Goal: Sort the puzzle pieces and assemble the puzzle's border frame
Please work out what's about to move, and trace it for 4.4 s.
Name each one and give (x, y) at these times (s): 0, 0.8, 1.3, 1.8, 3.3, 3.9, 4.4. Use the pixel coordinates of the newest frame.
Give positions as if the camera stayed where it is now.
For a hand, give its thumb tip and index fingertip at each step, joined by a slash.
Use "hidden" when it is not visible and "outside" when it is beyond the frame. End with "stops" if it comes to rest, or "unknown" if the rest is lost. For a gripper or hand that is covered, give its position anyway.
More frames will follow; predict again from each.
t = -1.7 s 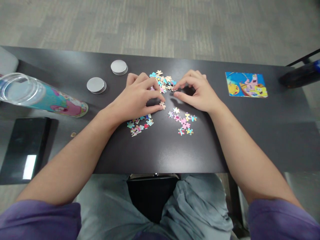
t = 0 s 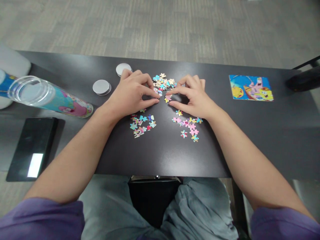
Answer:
yellow and pink puzzle piece: (167, 99) (170, 110) hidden hidden hidden hidden hidden
whitish puzzle piece: (160, 94) (162, 106) (174, 117) (172, 117) (172, 117) (172, 117) hidden
cream puzzle piece: hidden (169, 99) (173, 106) (174, 105) (174, 105) (174, 105) hidden
pink and blue puzzle piece: hidden hidden hidden hidden (158, 97) (162, 104) hidden
left hand: (159, 98)/(158, 99) (163, 108)/(162, 106) (171, 116)/(172, 116) (152, 86)/(154, 88) (159, 102)/(157, 97) (160, 100)/(158, 96) (173, 114)/(176, 112)
right hand: (166, 103)/(165, 97) (169, 100)/(168, 96) (173, 108)/(176, 106) (172, 99)/(169, 97) (174, 94)/(173, 92) (176, 94)/(173, 92) (179, 90)/(178, 80)

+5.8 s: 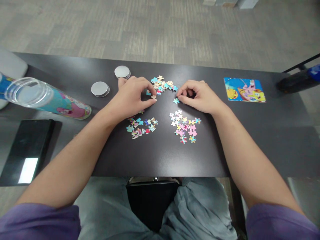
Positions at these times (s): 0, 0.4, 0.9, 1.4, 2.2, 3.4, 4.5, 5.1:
teal and yellow puzzle piece: (176, 101) (177, 106) (180, 110) (180, 110) hidden hidden hidden hidden
blue puzzle piece: (175, 89) (175, 89) (175, 88) (173, 93) (163, 104) (158, 117) stops
red and blue puzzle piece: hidden hidden (159, 93) (159, 93) (159, 93) (159, 93) (159, 102) (156, 108)
left hand: (155, 101)/(154, 97) (161, 114)/(157, 110) (151, 101)/(149, 93) (149, 93)/(147, 89) (147, 92)/(150, 90) (154, 115)/(151, 104) (155, 102)/(158, 102) (157, 106)/(155, 103)
right hand: (178, 99)/(178, 98) (175, 105)/(177, 97) (175, 91)/(175, 87) (175, 96)/(175, 93) (165, 104)/(168, 104) (171, 109)/(170, 100) (174, 94)/(173, 88) (170, 93)/(173, 90)

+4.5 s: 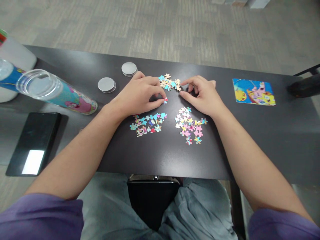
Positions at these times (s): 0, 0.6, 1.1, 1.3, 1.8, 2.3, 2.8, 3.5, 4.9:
red and blue puzzle piece: (166, 101) (161, 107) (157, 106) (157, 106) (157, 106) (156, 110) hidden hidden hidden
white multicolored puzzle piece: hidden hidden (180, 87) (174, 99) (167, 108) hidden hidden hidden hidden
red striped blue puzzle piece: hidden hidden hidden hidden hidden hidden hidden (168, 97) (167, 104)
left hand: (161, 100)/(164, 101) (163, 105)/(160, 101) (159, 98)/(156, 96) (157, 96)/(154, 95) (156, 92)/(154, 93) (163, 107)/(157, 97) (159, 97)/(163, 86) (163, 100)/(169, 94) (162, 106)/(164, 102)
right hand: (180, 93)/(179, 87) (176, 92)/(179, 89) (182, 88)/(180, 90) (179, 91)/(179, 94) (169, 109)/(167, 110) (176, 96)/(173, 92) (175, 96)/(171, 93) (170, 102)/(169, 99) (172, 106)/(175, 104)

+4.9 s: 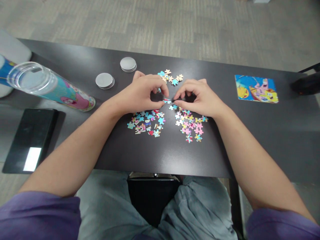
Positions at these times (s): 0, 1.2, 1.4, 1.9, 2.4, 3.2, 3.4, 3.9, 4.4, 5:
turquoise puzzle piece: hidden (163, 94) (161, 103) hidden hidden hidden hidden hidden hidden hidden
turquoise edge puzzle piece: (174, 82) (174, 82) (174, 82) (178, 89) (170, 103) (167, 110) (167, 110) (165, 111) (157, 108) (157, 108)
light blue puzzle piece: hidden hidden hidden hidden hidden (176, 95) (176, 95) (170, 102) hidden hidden
left hand: (162, 103)/(164, 99) (160, 97)/(162, 93) (161, 101)/(159, 100) (158, 90)/(158, 83) (157, 89)/(157, 83) (153, 95)/(156, 94) (157, 94)/(155, 92) (169, 108)/(159, 93) (159, 92)/(165, 79) (164, 94)/(168, 88)
right hand: (172, 104)/(175, 101) (174, 96)/(173, 86) (174, 95)/(172, 80) (177, 93)/(176, 88) (168, 106)/(171, 100) (183, 96)/(180, 95) (180, 93)/(178, 93) (173, 101)/(168, 101) (177, 103)/(175, 101) (180, 88)/(177, 80)

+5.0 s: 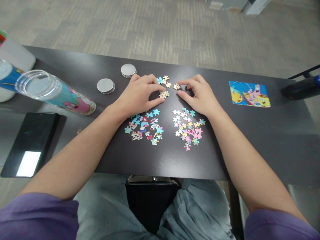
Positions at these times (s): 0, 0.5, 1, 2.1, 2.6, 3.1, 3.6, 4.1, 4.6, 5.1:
yellow-green puzzle piece: (165, 94) (164, 95) (164, 95) (164, 95) (164, 95) (164, 95) (164, 95) (161, 97) (161, 110) (154, 113)
left hand: (163, 99)/(166, 93) (159, 96)/(160, 96) (156, 86)/(155, 87) (153, 83)/(146, 85) (156, 94)/(149, 88) (158, 107)/(153, 90) (160, 95)/(161, 89) (158, 95)/(160, 96) (161, 110)/(161, 96) (154, 92)/(154, 87)
right hand: (178, 93)/(175, 85) (180, 91)/(178, 87) (183, 89)/(184, 88) (175, 104)/(176, 95) (169, 100)/(168, 94) (164, 108)/(167, 93) (171, 101)/(171, 94) (172, 98)/(170, 96) (172, 98)/(170, 95) (172, 100)/(171, 100)

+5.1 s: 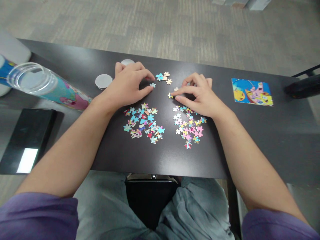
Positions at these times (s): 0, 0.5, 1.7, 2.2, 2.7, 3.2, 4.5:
yellow puzzle piece: (170, 95) (178, 106) hidden hidden hidden hidden hidden
pale blue puzzle piece: (153, 85) (155, 88) (158, 89) (163, 92) (169, 95) hidden hidden
green edge puzzle piece: hidden hidden hidden hidden hidden (166, 82) (163, 92)
tan-backed puzzle piece: (169, 81) (169, 81) (169, 81) (169, 81) (169, 81) (170, 83) (176, 97)
left hand: (154, 89)/(154, 84) (156, 88)/(155, 89) (156, 90)/(155, 90) (166, 98)/(158, 89) (163, 115)/(160, 83) (165, 103)/(166, 86) (152, 90)/(154, 90)
right hand: (173, 97)/(172, 97) (173, 95)/(176, 103) (173, 100)/(172, 99) (168, 106)/(163, 105) (171, 96)/(169, 99) (172, 95)/(167, 87) (175, 98)/(178, 97)

